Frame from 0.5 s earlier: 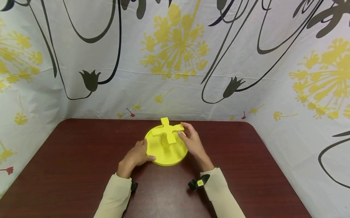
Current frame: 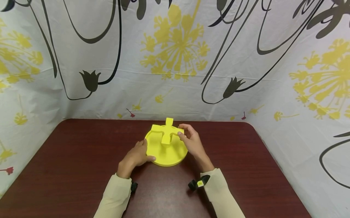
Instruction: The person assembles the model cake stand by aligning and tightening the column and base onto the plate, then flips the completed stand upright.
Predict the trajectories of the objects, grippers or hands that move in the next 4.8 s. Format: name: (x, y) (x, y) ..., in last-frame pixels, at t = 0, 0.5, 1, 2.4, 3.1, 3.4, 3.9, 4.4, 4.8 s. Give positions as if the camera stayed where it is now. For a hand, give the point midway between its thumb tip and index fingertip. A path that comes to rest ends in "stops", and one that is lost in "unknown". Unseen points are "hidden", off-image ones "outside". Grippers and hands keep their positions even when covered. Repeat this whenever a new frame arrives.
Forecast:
right hand: (181, 129) (180, 131) (179, 133) (182, 130) (179, 133) (176, 134) (175, 134) (174, 136) (184, 144)

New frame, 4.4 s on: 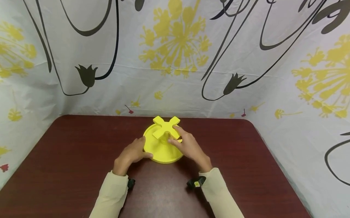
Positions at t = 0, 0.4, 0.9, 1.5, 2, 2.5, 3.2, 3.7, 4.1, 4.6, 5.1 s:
yellow round plate: (165, 144) (165, 143) (165, 144) (165, 141) (167, 136) (167, 126) (168, 124) (168, 125) (169, 125) (170, 128) (170, 130)
yellow cross-shaped base: (166, 127) (166, 127) (166, 127) (165, 120) (167, 111) (167, 104) (166, 101) (166, 119) (165, 133) (165, 150) (164, 153)
yellow column: (165, 138) (166, 138) (166, 138) (166, 132) (167, 124) (168, 112) hidden hidden hidden hidden hidden
left hand: (152, 145) (150, 146) (153, 147) (153, 145) (152, 137) (150, 127) (145, 126) (145, 124) (147, 124) (149, 125) (149, 127)
right hand: (174, 133) (183, 142) (183, 144) (185, 141) (188, 136) (194, 129) (195, 126) (196, 124) (198, 124) (197, 125) (196, 127)

